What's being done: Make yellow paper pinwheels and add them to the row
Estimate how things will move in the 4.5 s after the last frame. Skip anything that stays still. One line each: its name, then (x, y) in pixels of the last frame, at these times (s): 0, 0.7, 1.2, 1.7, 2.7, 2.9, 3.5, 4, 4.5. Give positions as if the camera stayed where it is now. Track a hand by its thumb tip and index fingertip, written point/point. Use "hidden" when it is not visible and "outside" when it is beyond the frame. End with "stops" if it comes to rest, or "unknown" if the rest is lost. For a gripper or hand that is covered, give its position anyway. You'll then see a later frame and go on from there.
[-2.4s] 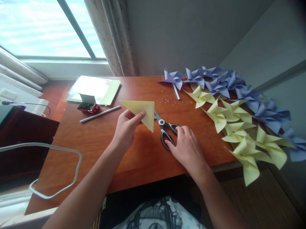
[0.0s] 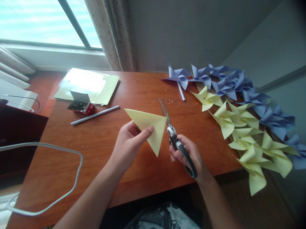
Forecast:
black and white scissors: (174, 135) (175, 135) (180, 126) (179, 119) (184, 120) (182, 121) (183, 121) (185, 122) (185, 122)
left hand: (157, 129)/(155, 124) (158, 129)/(156, 125) (155, 127)/(153, 124) (153, 124)/(152, 120) (153, 124)/(152, 121) (153, 124)/(152, 122) (153, 125)/(152, 122) (156, 126)/(154, 123) (165, 133)/(163, 125)
right hand: (174, 152)/(172, 147) (171, 153)/(179, 143) (174, 141)/(180, 137) (182, 131)/(184, 127) (189, 130)/(192, 127) (189, 130)/(192, 128) (187, 132)/(191, 129) (176, 132)/(179, 118) (159, 139)/(165, 119)

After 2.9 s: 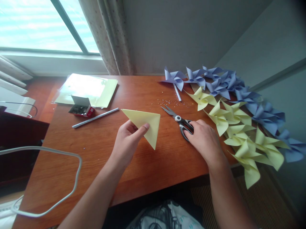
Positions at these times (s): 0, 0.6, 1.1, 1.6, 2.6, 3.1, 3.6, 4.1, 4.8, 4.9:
yellow square paper sheet: (146, 123) (146, 123) (148, 124) (153, 124) (155, 123) (160, 127) (168, 127) (169, 127) (167, 130) (167, 130)
left hand: (151, 124)/(150, 122) (151, 124)/(150, 122) (154, 126)/(152, 123) (162, 131)/(160, 124) (165, 135)/(164, 126) (166, 135)/(164, 127) (165, 132)/(162, 126) (162, 131)/(160, 124) (155, 133)/(160, 123) (157, 135)/(163, 128)
right hand: (186, 129)/(189, 127) (184, 131)/(188, 128) (173, 131)/(175, 118) (157, 138)/(162, 119) (161, 138)/(164, 122) (168, 138)/(167, 123) (174, 136)/(169, 124) (179, 133)/(172, 122) (176, 134)/(171, 124) (176, 134)/(172, 124)

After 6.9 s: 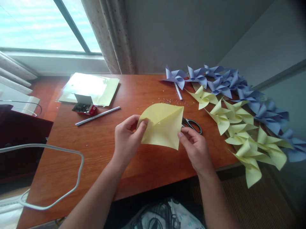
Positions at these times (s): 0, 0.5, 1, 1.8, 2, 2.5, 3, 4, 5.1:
yellow square paper sheet: (161, 125) (161, 124) (160, 131) (160, 128) (160, 128) (167, 123) (169, 121) (169, 125) (136, 100)
black and white scissors: (188, 123) (188, 123) (188, 123) (188, 123) (188, 123) (188, 123) (188, 123) (188, 123) (182, 122)
left hand: (147, 121)/(148, 125) (149, 120)/(151, 118) (153, 123)/(154, 121) (148, 121)/(148, 118) (149, 121)/(149, 120) (148, 119)/(150, 119) (149, 120)/(150, 121) (164, 145)/(163, 142) (149, 119)/(149, 122)
right hand: (178, 133)/(177, 134) (182, 133)/(181, 138) (180, 136)/(180, 141) (180, 134)/(176, 132) (184, 130)/(180, 131) (192, 121)/(190, 123) (188, 121)/(179, 116) (185, 106)/(181, 107) (187, 136)/(185, 133)

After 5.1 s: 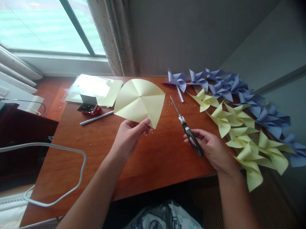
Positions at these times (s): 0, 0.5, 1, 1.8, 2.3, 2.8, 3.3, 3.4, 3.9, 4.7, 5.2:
yellow square paper sheet: (140, 101) (129, 97) (125, 101) (138, 105) (139, 105) (138, 105) (138, 107) (138, 107) (138, 109) (138, 107) (137, 106)
black and white scissors: (184, 124) (171, 142) (167, 146) stops
left hand: (152, 120)/(151, 123) (147, 117)/(147, 119) (146, 117)/(147, 123) (155, 123)/(154, 128) (156, 124)/(156, 130) (156, 126)/(155, 130) (155, 126)/(155, 128) (155, 126)/(156, 129) (157, 127)/(156, 129) stops
right hand: (188, 138)/(187, 134) (178, 159)/(167, 159) (170, 160)/(167, 158) (168, 160)/(165, 157) (168, 160)/(166, 157) (169, 160)/(166, 158) (170, 162)/(166, 160) (170, 162)/(166, 160) (170, 162)/(166, 159) (168, 163)/(166, 158) (167, 161)/(167, 158)

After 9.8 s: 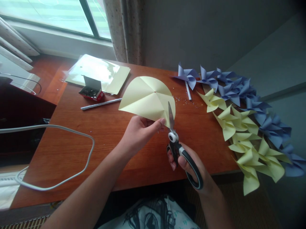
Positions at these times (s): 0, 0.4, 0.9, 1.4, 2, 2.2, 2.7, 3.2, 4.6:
left hand: (169, 120)/(165, 126) (169, 121)/(165, 127) (169, 121)/(166, 126) (169, 121)/(165, 128) (169, 121)/(165, 128) (169, 121)/(165, 127) (169, 120)/(164, 127) (166, 118)/(164, 122) (166, 119)/(164, 114)
right hand: (177, 157)/(171, 156) (178, 158)/(172, 157) (176, 158)/(173, 157) (175, 157)/(172, 157) (174, 157)/(173, 157) (174, 157)/(173, 157) (173, 159)/(172, 157) (171, 158)/(172, 157) (175, 156)/(173, 158)

